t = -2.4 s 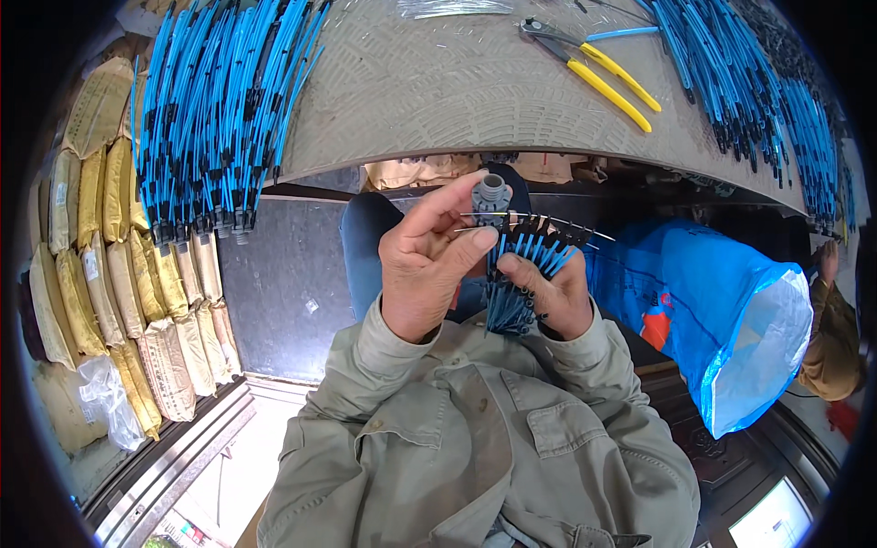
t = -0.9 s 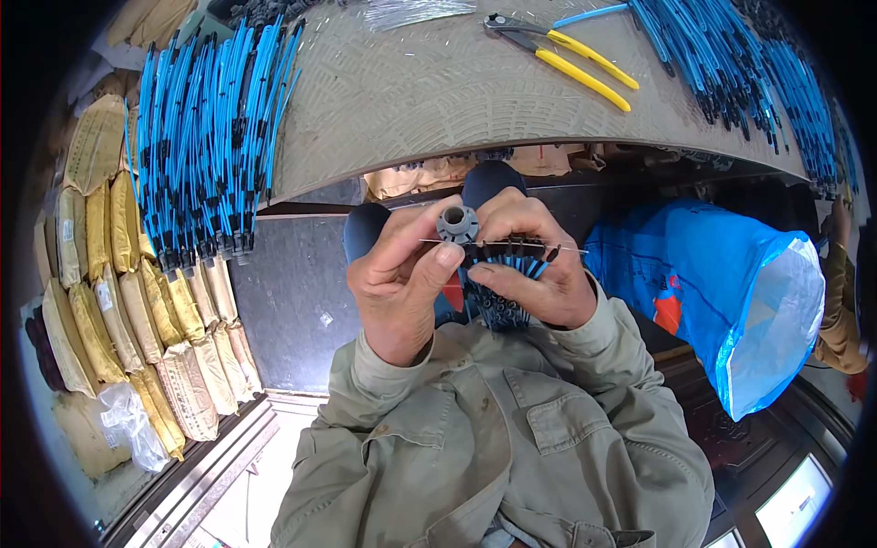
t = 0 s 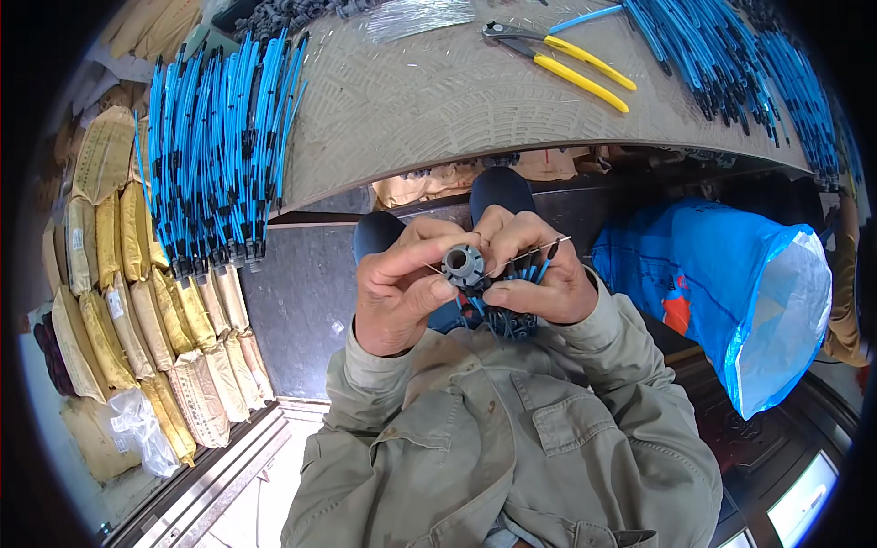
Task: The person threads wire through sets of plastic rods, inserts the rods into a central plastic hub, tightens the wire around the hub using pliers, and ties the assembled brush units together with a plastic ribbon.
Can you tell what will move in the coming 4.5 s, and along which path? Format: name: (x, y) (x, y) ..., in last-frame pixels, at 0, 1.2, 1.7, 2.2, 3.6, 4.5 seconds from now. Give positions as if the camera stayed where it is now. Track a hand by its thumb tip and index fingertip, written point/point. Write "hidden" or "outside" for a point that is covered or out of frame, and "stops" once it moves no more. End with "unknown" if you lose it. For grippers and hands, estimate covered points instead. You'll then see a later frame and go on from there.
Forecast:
bundle of blue plastic rods threaded on wire: (504, 299) (492, 309) (487, 313) (474, 339) (477, 284) (492, 287)
grey plastic hub: (463, 264) (454, 308) (452, 320) (436, 340) (427, 231) (445, 184)
left hand: (450, 289)/(470, 244) (429, 318)/(466, 287) (429, 339)/(459, 299) (409, 349)/(439, 316) (430, 254)/(416, 212) (457, 211)/(433, 177)
right hand: (491, 307)/(488, 263) (483, 344)/(474, 292) (470, 346)/(480, 295) (457, 381)/(454, 312) (467, 344)/(484, 254) (473, 384)/(459, 349)

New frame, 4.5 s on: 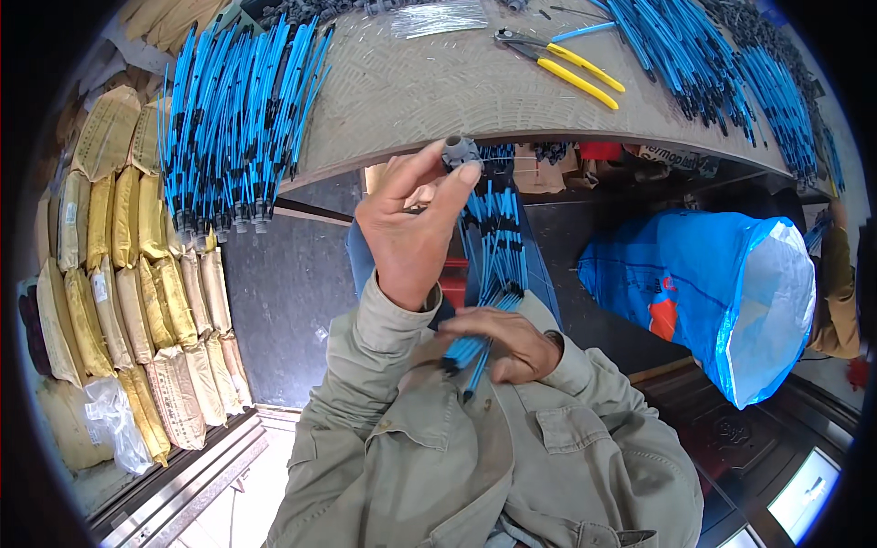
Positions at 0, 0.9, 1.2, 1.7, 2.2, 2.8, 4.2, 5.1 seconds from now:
bundle of blue plastic rods threaded on wire: (496, 253) (475, 255) (485, 252) (481, 242) (476, 225) (462, 218) (497, 242) (460, 238)
grey plastic hub: (459, 152) (432, 183) (448, 196) (440, 189) (428, 187) (419, 181) (458, 192) (410, 208)
left hand: (469, 175)/(448, 146) (438, 208)/(427, 171) (453, 219)/(438, 180) (449, 215)/(434, 176) (429, 210)/(420, 172) (424, 203)/(412, 166) (465, 221)/(463, 177) (426, 220)/(408, 186)
right hand: (473, 361)/(460, 322) (488, 226)/(498, 204) (499, 216)/(500, 201) (502, 208)/(502, 191) (494, 210)/(501, 187) (473, 229)/(481, 199) (492, 235)/(482, 195) (474, 232)/(469, 194)

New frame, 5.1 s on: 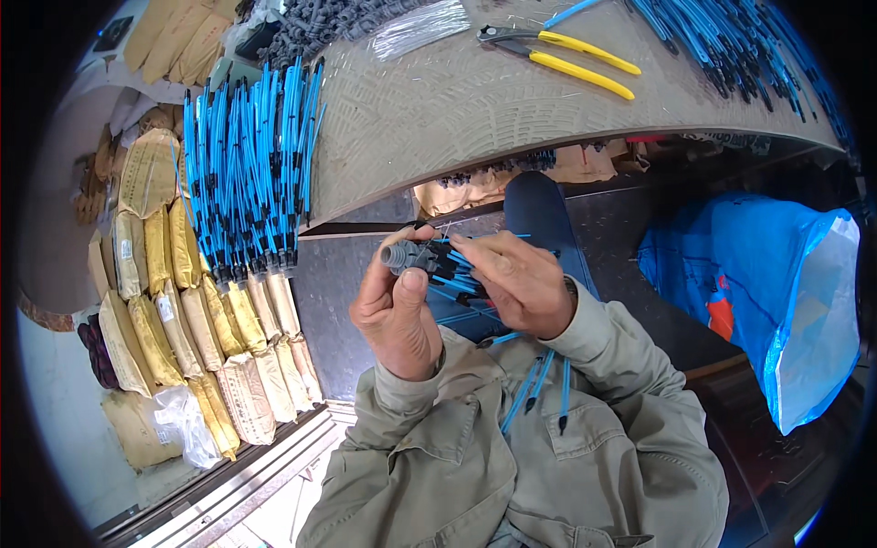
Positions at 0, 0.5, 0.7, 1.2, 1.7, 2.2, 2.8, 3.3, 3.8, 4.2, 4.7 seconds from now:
bundle of blue plastic rods threaded on wire: (459, 281) (503, 299) (521, 286) (471, 318) (493, 314) (508, 328) (498, 335) (354, 330) (388, 349) (378, 359) (377, 367)
grey plastic hub: (404, 256) (460, 280) (474, 295) (419, 315) (447, 330) (422, 335) (459, 377) (297, 344) (354, 327) (348, 341) (349, 341)
yellow-handled pliers: (555, 55) (555, 55) (555, 55) (555, 55) (555, 55) (555, 55) (555, 55) (542, 50) (502, 117) (388, 285) (387, 294)
left hand: (416, 271)/(405, 230) (466, 312)/(470, 243) (485, 318)/(482, 252) (434, 339)/(441, 278) (483, 330)/(463, 293) (471, 322)/(447, 312) (490, 357)/(468, 358) (329, 318)/(305, 318) (373, 324)/(351, 314) (366, 342)/(340, 330) (362, 340)/(340, 329)
right hand: (480, 267)/(461, 236) (535, 301)/(506, 275) (542, 314)/(521, 286) (502, 311)/(487, 301) (523, 321)/(505, 313) (528, 290)/(528, 292) (482, 250)/(479, 300) (571, 66)/(574, 40) (497, 165)/(486, 150) (380, 235)/(354, 251) (386, 251)/(356, 253)

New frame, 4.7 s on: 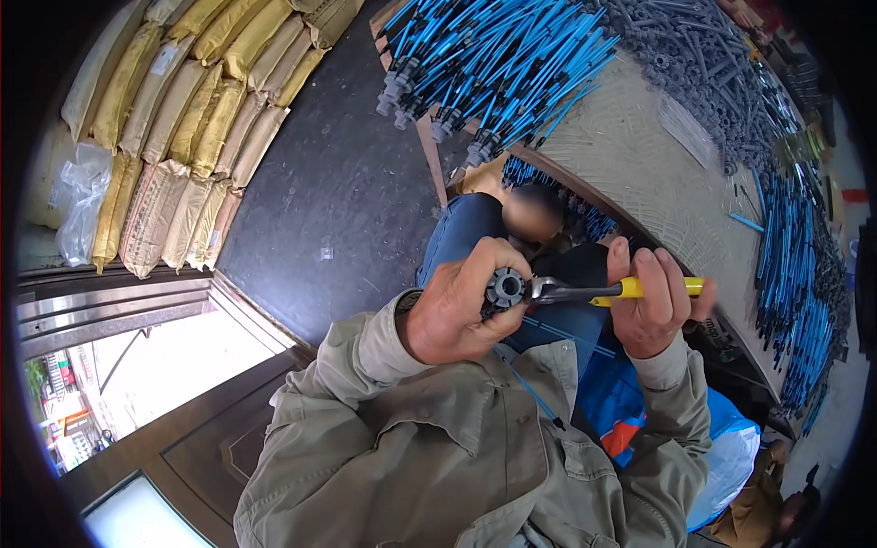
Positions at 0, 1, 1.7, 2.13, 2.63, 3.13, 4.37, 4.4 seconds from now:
bundle of blue plastic rods threaded on wire: (528, 336) hidden (556, 389) (568, 393) (561, 376) (561, 366) (527, 352) (524, 353)
grey plastic hub: (506, 288) (500, 346) (510, 335) (507, 324) (520, 308) (513, 298) (501, 296) (494, 296)
yellow-handled pliers: (610, 290) (567, 383) (580, 366) (584, 370) (587, 360) (577, 327) (566, 257) (561, 260)
left hand: (514, 296)/(519, 273) (511, 408)/(550, 341) (521, 399)/(563, 323) (526, 391)/(571, 326) (528, 371)/(572, 310) (543, 366)/(555, 285) (559, 316)/(526, 223) (550, 313)/(526, 227)
right hand: (615, 255)/(632, 248) (594, 421)/(580, 381) (602, 382)/(607, 335) (616, 419)/(593, 360) (607, 405)/(579, 358) (604, 349)/(618, 317) (514, 290)/(519, 271) (513, 293)/(520, 272)

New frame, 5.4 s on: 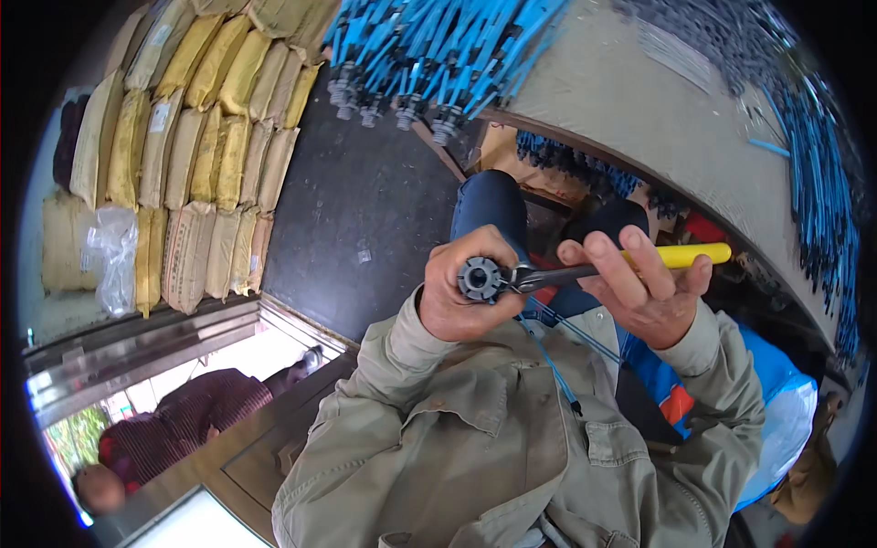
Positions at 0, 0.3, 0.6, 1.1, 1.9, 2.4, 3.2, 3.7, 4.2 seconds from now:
bundle of blue plastic rods threaded on wire: (540, 326) (539, 303) (587, 304) (560, 370) (555, 357) (547, 325) (537, 310) (531, 301) (545, 341)
grey plastic hub: (480, 278) (533, 261) (562, 290) (484, 321) (478, 295) (473, 261) (466, 274) (476, 266) (517, 300)
yellow-handled pliers: (610, 266) (619, 250) (649, 310) (594, 348) (576, 309) (567, 271) (586, 287) (587, 291) (628, 313)
left hand: (519, 291)/(509, 270) (553, 282)/(543, 258) (582, 341)/(584, 274) (518, 385)/(536, 302) (519, 353)/(533, 277) (528, 316)/(517, 239) (521, 334)/(517, 266) (511, 317)/(520, 246) (534, 361)/(551, 280)
right hand: (578, 265)/(582, 247) (623, 245)/(619, 240) (656, 326)/(644, 308) (626, 385)/(603, 339) (619, 339)/(605, 302) (607, 294)/(600, 264) (615, 334)/(615, 298) (602, 322)/(602, 299) (662, 338)/(659, 312)

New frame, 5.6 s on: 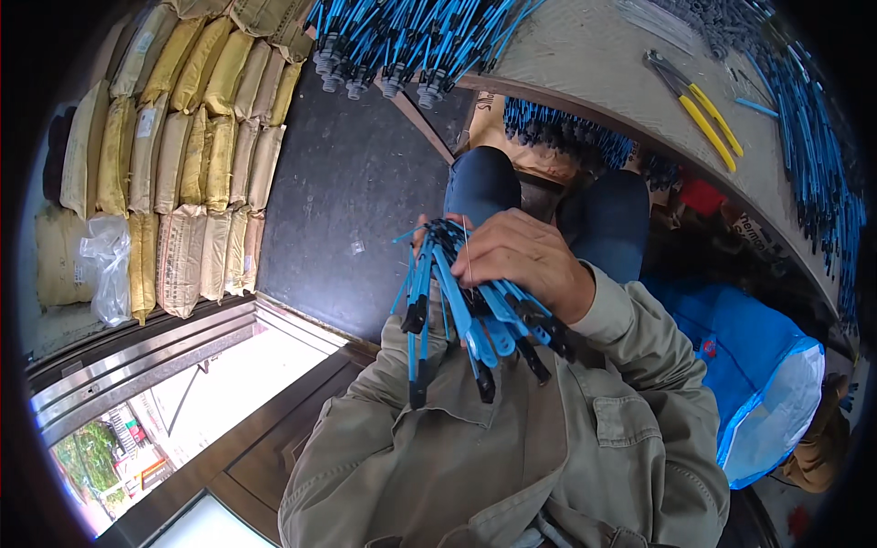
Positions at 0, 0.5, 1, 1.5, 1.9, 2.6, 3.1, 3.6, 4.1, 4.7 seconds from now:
bundle of blue plastic rods threaded on wire: (466, 295) (465, 236) (488, 228) (500, 270) (512, 278) (510, 294) (524, 285) (514, 261) (487, 259) (497, 247)
left hand: (412, 230)/(435, 222) (439, 242)/(449, 211) (478, 229)/(476, 208) (492, 268)/(491, 268) (498, 267)/(498, 274) (503, 271)/(498, 282) (521, 304)/(506, 295) (504, 281)/(513, 250) (470, 273)/(482, 244) (479, 258)/(498, 231)
right hand: (485, 323)/(465, 267) (459, 278)/(470, 219) (491, 228)/(494, 226) (500, 268)/(514, 264) (511, 292)/(527, 272) (527, 290)/(534, 288) (542, 251)/(543, 248) (523, 269)/(540, 242) (706, 49)/(697, 38) (756, 38)/(754, 26)

